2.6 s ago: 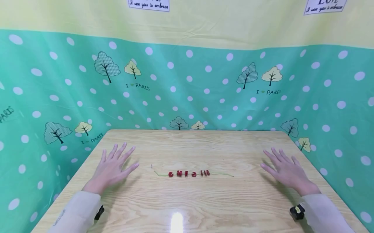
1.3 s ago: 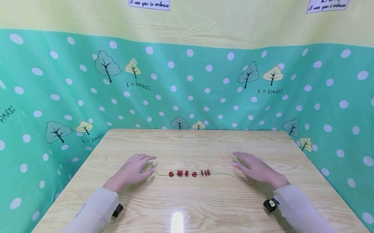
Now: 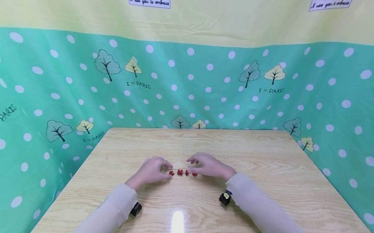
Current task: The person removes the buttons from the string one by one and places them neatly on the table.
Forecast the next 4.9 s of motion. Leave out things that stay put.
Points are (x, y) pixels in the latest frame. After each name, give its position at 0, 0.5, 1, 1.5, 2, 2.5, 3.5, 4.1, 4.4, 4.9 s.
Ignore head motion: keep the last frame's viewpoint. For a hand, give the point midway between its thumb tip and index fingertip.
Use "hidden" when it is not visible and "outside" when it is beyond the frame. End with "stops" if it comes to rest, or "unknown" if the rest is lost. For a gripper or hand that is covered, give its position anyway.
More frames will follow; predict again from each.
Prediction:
red button: (171, 173) (171, 173) (171, 172) (174, 167) (177, 163) (177, 161) (173, 159) (165, 158) (161, 157) (156, 159)
red button: (179, 172) (179, 171) (179, 171) (181, 167) (183, 165) (185, 163) (188, 161) (193, 161) stops
green string with red buttons: (195, 174) (192, 174) (189, 174) (186, 174) (192, 173) (197, 173) (201, 172) stops
left hand: (169, 174) (172, 175) (171, 176) (174, 170) (176, 166) (177, 163) (173, 161) (165, 160) (160, 160) (155, 161)
right hand: (186, 167) (176, 173) (175, 175) (176, 171) (180, 167) (183, 163) (186, 162) (191, 161) stops

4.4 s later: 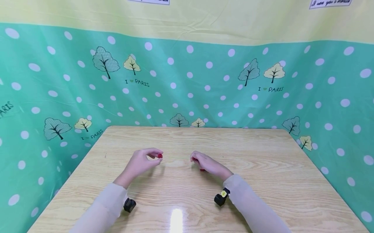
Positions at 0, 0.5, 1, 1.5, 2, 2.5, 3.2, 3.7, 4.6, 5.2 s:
red button: (160, 156) (155, 157) (149, 167) (153, 167) (160, 166) (162, 166) hidden hidden hidden (161, 167)
red button: (192, 159) (192, 160) (192, 160) (191, 161) (191, 161) (190, 161) (191, 159) (190, 158) (184, 154) (176, 152)
left hand: (159, 158) (154, 160) (148, 171) (153, 169) (159, 169) (162, 168) (186, 158) (191, 160) (184, 156) (175, 154)

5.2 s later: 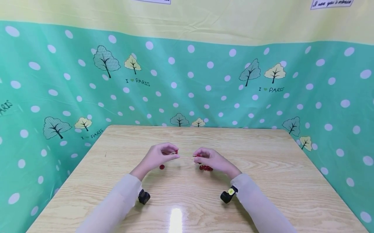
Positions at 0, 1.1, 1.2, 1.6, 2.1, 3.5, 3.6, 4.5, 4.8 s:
red button: (176, 152) (158, 158) (156, 159) (156, 166) (156, 166) hidden hidden hidden hidden
left hand: (176, 154) (156, 161) (155, 163) (155, 169) (155, 169) (167, 165) (171, 165) (195, 160) (196, 161)

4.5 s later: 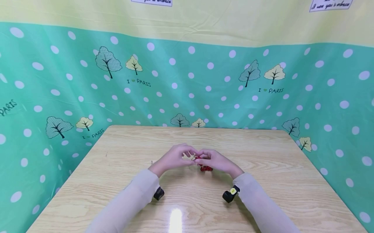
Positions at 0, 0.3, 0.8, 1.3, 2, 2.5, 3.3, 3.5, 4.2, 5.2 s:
red button: (196, 157) (196, 157) (195, 157) (192, 155) (183, 154) (177, 153) (167, 151) (165, 151) (153, 158) (152, 167)
left hand: (195, 160) (196, 161) (195, 160) (192, 159) (182, 157) (177, 156) (166, 154) (163, 154) (151, 162) (149, 171)

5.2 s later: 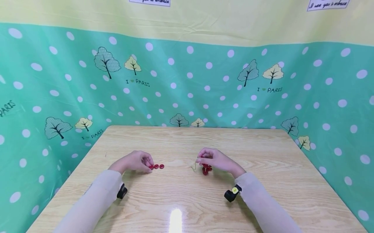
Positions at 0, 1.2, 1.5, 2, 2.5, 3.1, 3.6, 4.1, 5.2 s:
red button: hidden hidden hidden hidden hidden (197, 156) (193, 153) (189, 153) (171, 153)
left hand: (148, 170) (158, 162) (171, 160) (188, 158) (199, 160) (196, 158) (192, 156) (190, 156) (170, 156)

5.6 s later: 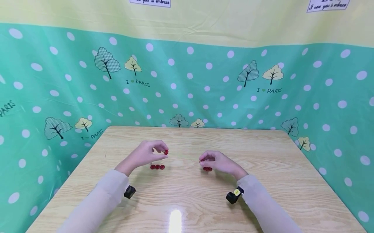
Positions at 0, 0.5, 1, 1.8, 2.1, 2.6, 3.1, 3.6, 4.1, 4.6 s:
red button: (166, 152) (159, 152) (151, 157) (147, 166) stops
left hand: (164, 156) (157, 156) (148, 160) (144, 169) (145, 170) (146, 169) (146, 168) (153, 163) (177, 163) (197, 163)

